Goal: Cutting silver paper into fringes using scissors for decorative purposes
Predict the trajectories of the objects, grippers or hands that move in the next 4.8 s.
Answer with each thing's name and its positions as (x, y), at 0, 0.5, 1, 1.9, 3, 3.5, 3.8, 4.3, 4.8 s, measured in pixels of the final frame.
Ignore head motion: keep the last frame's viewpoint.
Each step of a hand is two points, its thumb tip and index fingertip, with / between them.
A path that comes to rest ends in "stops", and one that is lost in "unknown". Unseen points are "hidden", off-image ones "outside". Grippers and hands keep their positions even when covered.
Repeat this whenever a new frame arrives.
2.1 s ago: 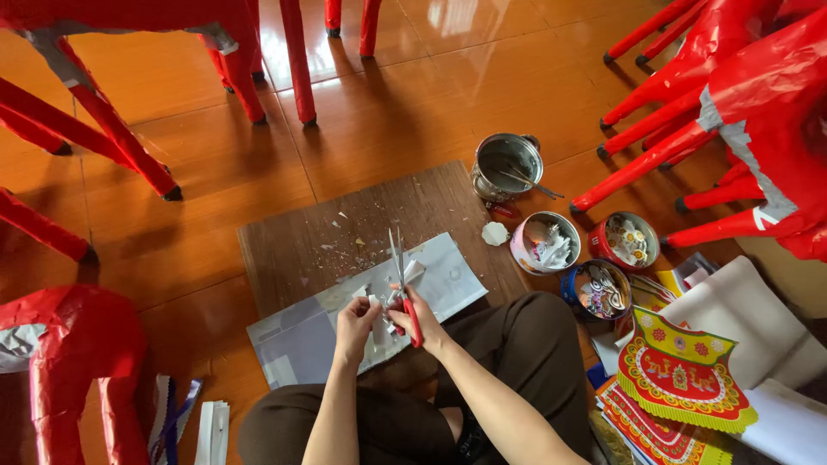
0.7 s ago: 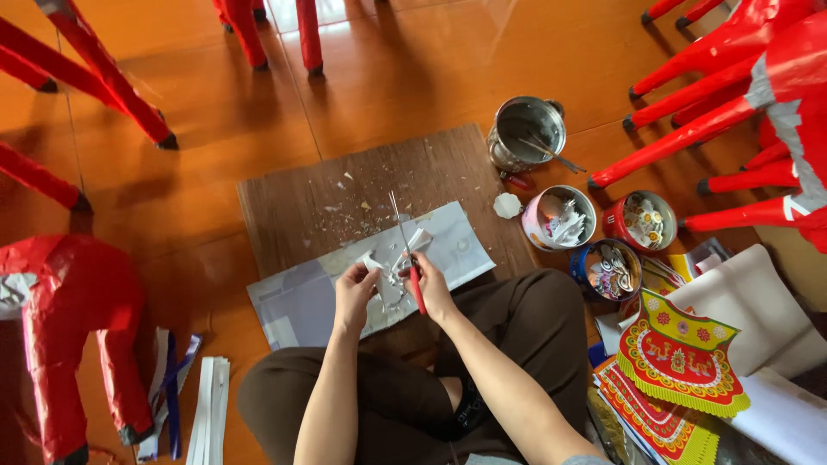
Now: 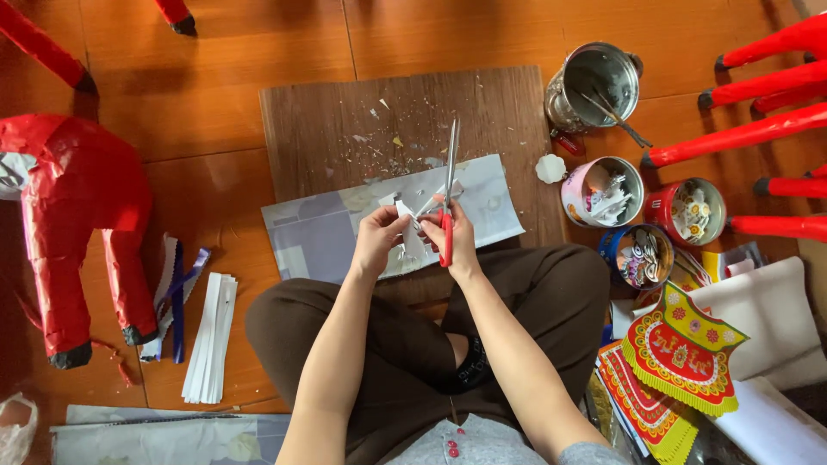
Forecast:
red-handled scissors: (447, 207) (442, 203) (445, 205) (447, 219) (433, 216) (452, 205) (454, 209) (452, 208) (424, 239)
folded silver paper piece with fringe: (406, 211) (413, 214) (418, 213) (410, 208) (412, 210) (432, 202) (432, 201) (420, 200) (399, 191)
left hand: (412, 216)/(408, 213) (420, 222)/(417, 216) (423, 221)/(422, 220) (415, 212)/(412, 212) (421, 220)/(412, 200) (427, 226)/(422, 225) (426, 226)/(423, 226) (424, 223)/(420, 223) (404, 210)/(403, 213)
right hand: (421, 223)/(435, 197) (421, 221)/(436, 196) (427, 224)/(431, 204) (425, 234)/(432, 215) (411, 239)/(421, 211) (425, 222)/(443, 204) (430, 224)/(446, 204) (427, 224)/(444, 204) (418, 253)/(413, 245)

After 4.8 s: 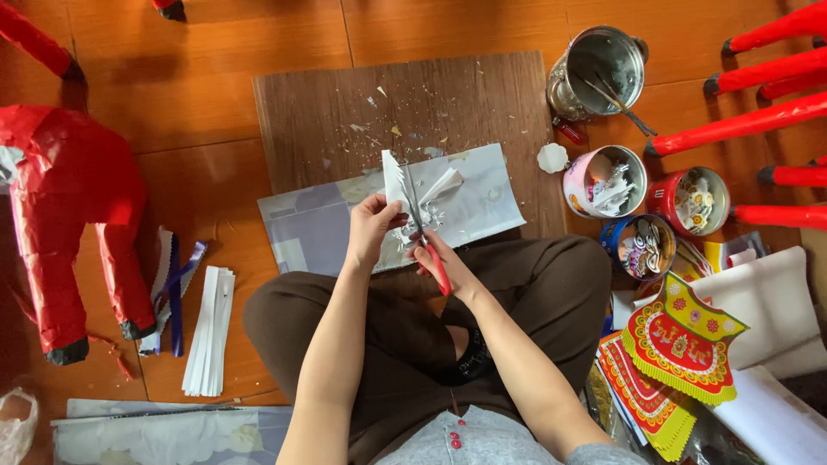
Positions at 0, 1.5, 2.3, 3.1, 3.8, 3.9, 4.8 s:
folded silver paper piece with fringe: (394, 183) (410, 187) (407, 184) (394, 177) (405, 182) (405, 180) (412, 182)

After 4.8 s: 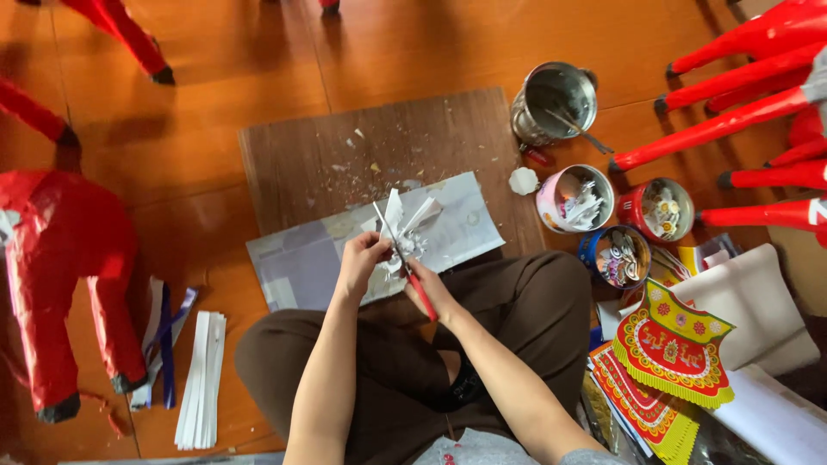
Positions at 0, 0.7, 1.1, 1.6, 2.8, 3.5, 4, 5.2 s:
folded silver paper piece with fringe: (392, 216) (383, 219) (376, 217) (370, 216) (380, 216) (388, 218) (381, 217) (393, 219)

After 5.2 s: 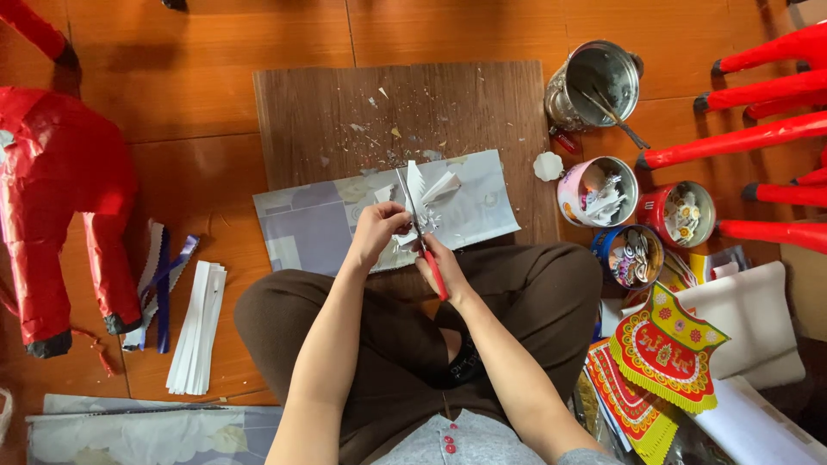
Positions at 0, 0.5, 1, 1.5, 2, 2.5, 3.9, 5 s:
red-handled scissors: (420, 235) (436, 226) (431, 201) (431, 202) (428, 219) (418, 229) (418, 235) (418, 227)
folded silver paper piece with fringe: (413, 189) (395, 179) (409, 190) (382, 193) (383, 185) (392, 197) (398, 204) (417, 209)
left hand: (410, 217)/(410, 216) (399, 204)/(398, 205) (416, 209)/(415, 207) (377, 191)/(376, 197) (380, 190)/(376, 189) (403, 203)/(397, 201) (403, 206)/(400, 208) (406, 206)/(403, 212)
right hand: (417, 259)/(412, 249) (417, 238)/(418, 232) (414, 219)/(419, 202) (416, 220)/(419, 203) (412, 239)/(415, 219) (413, 249)/(410, 236) (416, 258)/(413, 246) (415, 254)/(412, 240)

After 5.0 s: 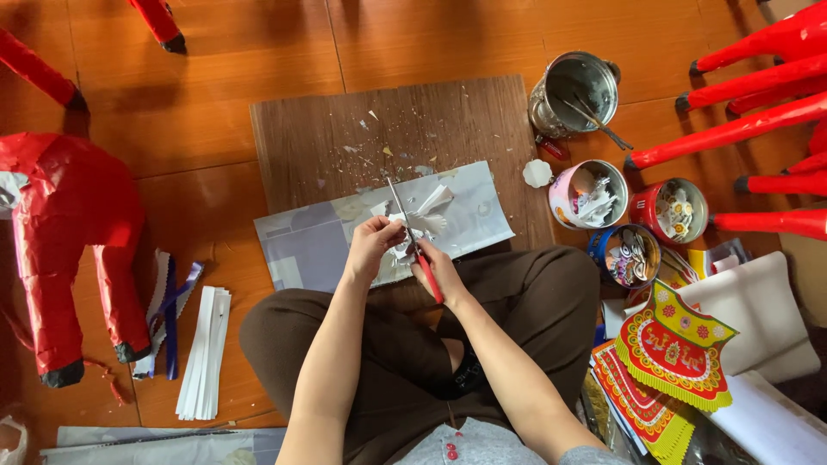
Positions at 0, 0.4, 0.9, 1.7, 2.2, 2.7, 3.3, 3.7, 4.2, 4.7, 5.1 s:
red-handled scissors: (412, 240) (413, 244) (415, 248) (473, 218) stops
folded silver paper piece with fringe: (411, 223) (407, 226) (409, 227) (373, 203) (422, 232) (422, 227) (420, 234) (440, 247) (459, 254) (440, 248) (442, 248)
left hand: (400, 221)/(398, 227) (397, 220)/(394, 225) (394, 219)/(394, 224) (356, 200)/(352, 203) (409, 217)/(408, 228) (419, 225)/(418, 225) (422, 246)/(422, 248) (426, 262)/(421, 265) (438, 248)/(438, 241) (432, 257)/(423, 266) (430, 256)/(431, 258)
right hand: (412, 267)/(408, 253) (410, 269)/(409, 255) (418, 270)/(412, 256) (461, 231)/(474, 215) (438, 229)/(421, 227) (416, 250)/(409, 235) (422, 241)/(428, 220) (451, 230)/(450, 232) (470, 235)/(470, 236) (455, 237)/(447, 238) (453, 241)/(448, 233)

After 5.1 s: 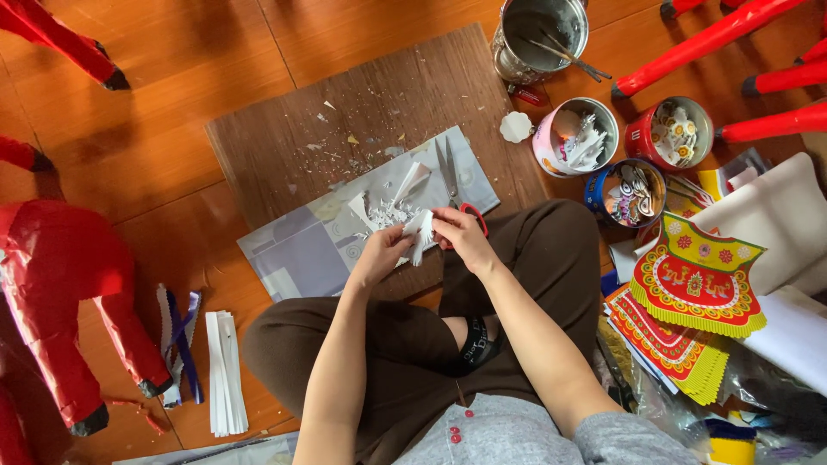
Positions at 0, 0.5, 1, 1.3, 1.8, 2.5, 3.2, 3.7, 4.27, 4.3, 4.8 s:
red-handled scissors: (455, 194) (455, 194) (455, 194) (455, 194) (455, 194) (455, 194) (455, 194) (455, 194) (443, 195) (443, 195) (512, 157)
folded silver paper piece with fringe: (420, 232) (420, 237) (421, 238) (420, 242) (420, 249) (436, 229) (594, 136) (577, 133) stops
left hand: (413, 242)/(415, 243) (413, 245)/(417, 235) (409, 247)/(416, 238) (408, 246)/(417, 237) (425, 246)/(419, 247) (412, 247)/(412, 239) (397, 237)/(398, 230) (360, 222)/(359, 223) (344, 233)/(340, 226) stops
right hand: (431, 222)/(426, 214) (437, 227)/(429, 215) (440, 228)/(430, 219) (436, 232)/(426, 223) (431, 229)/(429, 227) (465, 212)/(462, 208) (602, 154)/(604, 151) (528, 174)/(523, 171) (437, 204)/(448, 179) (435, 203)/(447, 173) (500, 155)/(503, 133)

